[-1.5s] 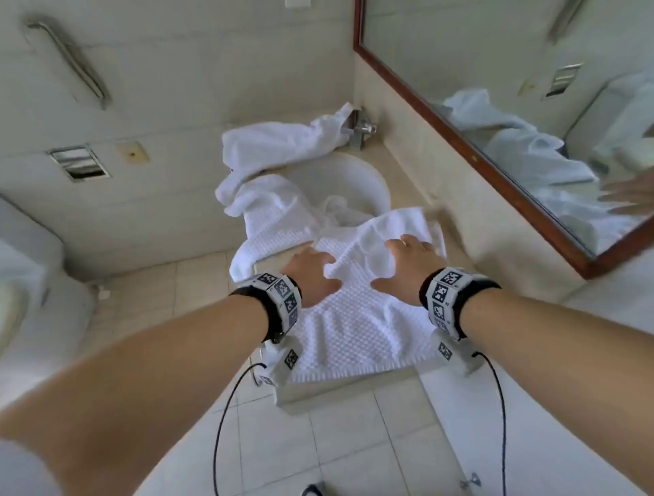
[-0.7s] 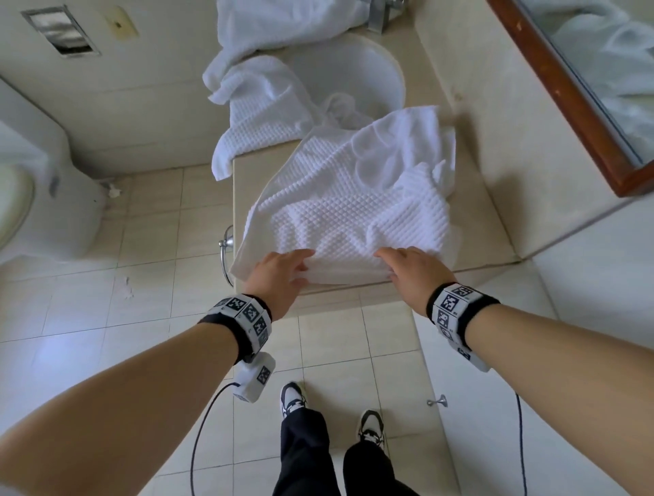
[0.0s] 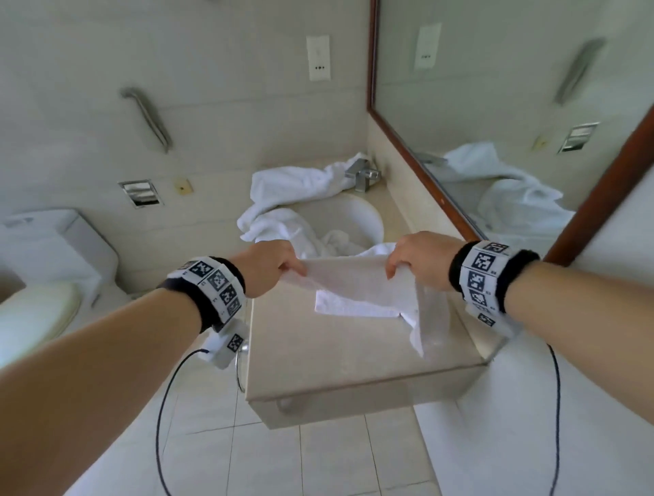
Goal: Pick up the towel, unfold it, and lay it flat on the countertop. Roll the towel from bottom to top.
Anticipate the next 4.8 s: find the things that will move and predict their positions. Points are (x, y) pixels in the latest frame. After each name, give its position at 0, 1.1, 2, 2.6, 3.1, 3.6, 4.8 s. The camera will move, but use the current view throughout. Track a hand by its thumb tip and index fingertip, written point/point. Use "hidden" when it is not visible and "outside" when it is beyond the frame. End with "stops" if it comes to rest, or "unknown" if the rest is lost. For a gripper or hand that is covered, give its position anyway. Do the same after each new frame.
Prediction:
white textured towel with flower emblem: (366, 284) (308, 144) (266, 81) (321, 236) (318, 257) (314, 265) (322, 266)
left hand: (293, 268)/(306, 275) (220, 56)/(225, 22) (166, 16)/outside (262, 322)/(263, 309) (254, 356)/(260, 348) (248, 352)/(248, 346) (280, 360)/(278, 345)
right hand: (416, 265)/(385, 277) (371, 5)/outside (343, 6)/outside (410, 285)/(394, 273) (405, 325)/(400, 317) (393, 318)/(395, 307) (417, 325)/(418, 314)

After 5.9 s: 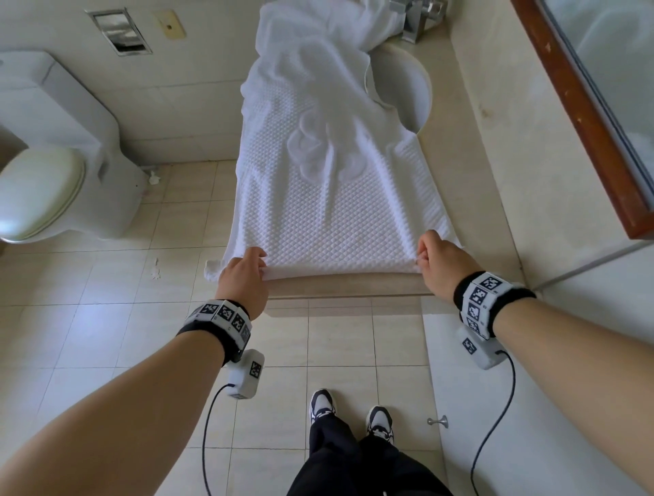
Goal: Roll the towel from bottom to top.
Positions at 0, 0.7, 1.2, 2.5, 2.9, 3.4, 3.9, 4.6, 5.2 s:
white textured towel with flower emblem: (329, 164) (322, 165) (321, 164) (331, 171) (333, 172) (329, 173) (325, 183) (329, 180) (325, 186)
left hand: (251, 278)/(264, 256) (269, 259)/(269, 246) (265, 255)/(269, 233) (271, 259)/(271, 245) (279, 262)/(273, 244) (276, 271)/(276, 250) (272, 269)/(279, 252) (282, 266)/(283, 248) (277, 265)/(277, 249)
right hand: (423, 256)/(425, 254) (425, 252)/(421, 245) (415, 255)/(413, 248) (412, 259)/(413, 240) (403, 269)/(400, 249) (399, 265)/(398, 249) (400, 264)/(399, 252) (391, 275)/(390, 253) (389, 268)/(392, 251)

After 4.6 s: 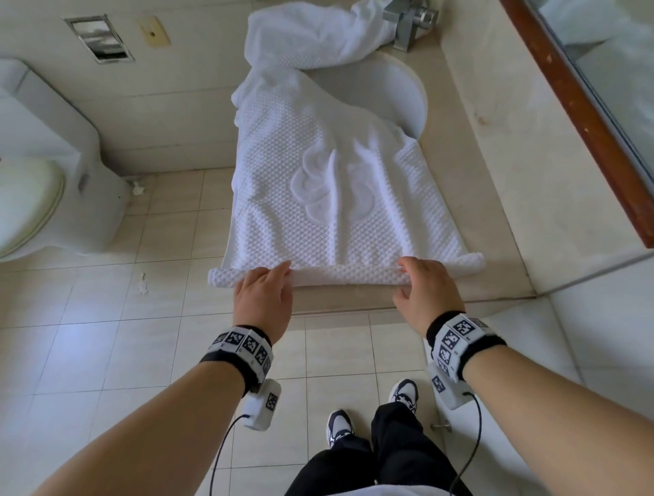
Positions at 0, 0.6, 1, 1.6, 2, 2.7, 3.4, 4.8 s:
white textured towel with flower emblem: (334, 192) (330, 198) (329, 201) (331, 196) (330, 196) (332, 196) (336, 198) (341, 205)
left hand: (287, 282)/(288, 263) (283, 281)/(281, 264) (285, 272)/(280, 251) (282, 264)/(284, 241) (294, 282)/(284, 256) (284, 272)/(286, 253) (285, 261)/(288, 236) (294, 281)/(291, 258)
right hand: (400, 287)/(398, 265) (399, 280)/(399, 263) (392, 274)/(397, 254) (398, 267)/(393, 253) (393, 286)/(392, 276) (393, 271)/(397, 251) (395, 265)/(391, 252) (398, 273)/(405, 257)

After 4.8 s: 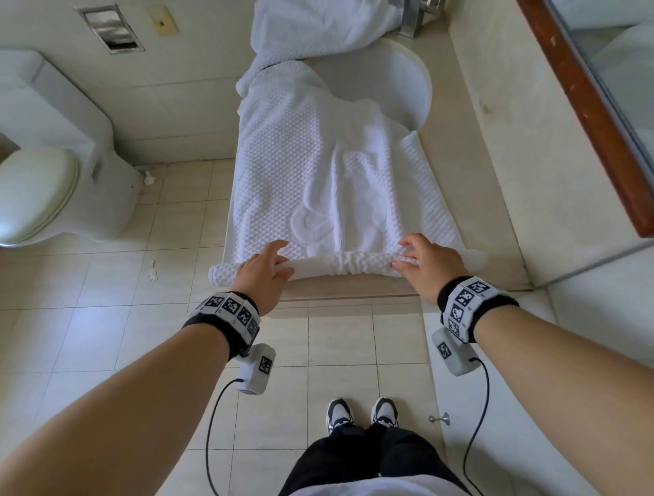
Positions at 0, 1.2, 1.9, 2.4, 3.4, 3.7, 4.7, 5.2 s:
white textured towel with flower emblem: (337, 192) (336, 188) (337, 181) (339, 202) (340, 198) (339, 198) (342, 209) (339, 200)
left hand: (289, 267)/(287, 244) (304, 268)/(289, 236) (297, 254)/(288, 227) (296, 272)/(290, 250) (304, 260)/(298, 236) (307, 274)/(299, 245) (303, 274)/(306, 255) (306, 256)/(306, 232)
right hand: (392, 262)/(401, 246) (397, 270)/(397, 246) (393, 245)/(398, 224) (396, 261)/(404, 233) (398, 268)/(397, 245) (400, 268)/(398, 239) (401, 270)/(400, 246) (398, 249)/(401, 229)

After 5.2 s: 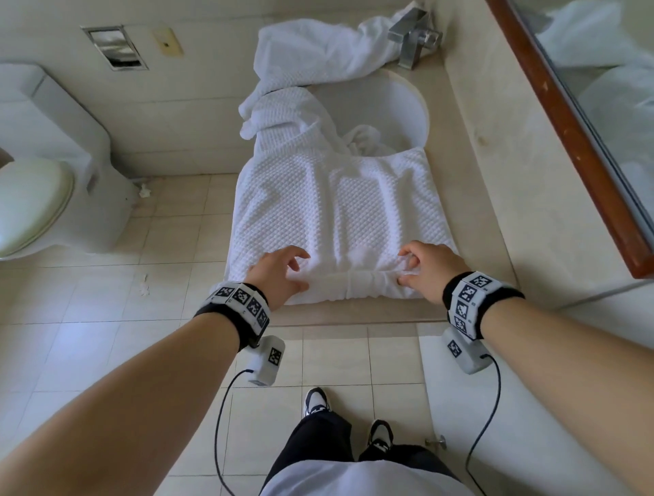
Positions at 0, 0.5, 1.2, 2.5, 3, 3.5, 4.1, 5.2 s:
left hand: (307, 281)/(307, 257) (303, 281)/(304, 262) (302, 289)/(301, 270) (301, 265)/(303, 242) (302, 275)/(300, 250) (303, 280)/(301, 252) (301, 270)/(300, 249) (307, 267)/(300, 244)
right hand: (398, 277)/(401, 257) (393, 292)/(392, 278) (395, 292)/(395, 272) (387, 262)/(391, 240) (388, 275)/(386, 257) (391, 276)/(389, 240) (388, 274)/(391, 237) (390, 272)/(390, 246)

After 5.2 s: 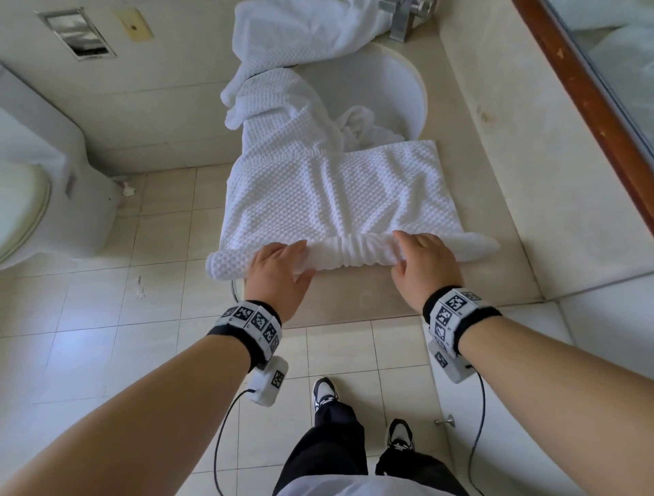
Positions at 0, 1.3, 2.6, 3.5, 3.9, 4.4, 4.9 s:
white textured towel with flower emblem: (342, 213) (351, 257) (348, 240) (370, 252) (381, 267) (378, 256) (372, 242)
left hand: (311, 267)/(302, 242) (311, 302)/(306, 265) (308, 266)/(304, 241) (343, 294)/(329, 257) (352, 305)/(335, 263) (347, 276)/(337, 243) (350, 246)/(334, 221)
right hand: (399, 265)/(397, 238) (405, 294)/(402, 264) (405, 270)/(395, 251) (428, 290)/(429, 256) (435, 302)/(438, 267) (429, 273)/(430, 247) (423, 248)/(434, 234)

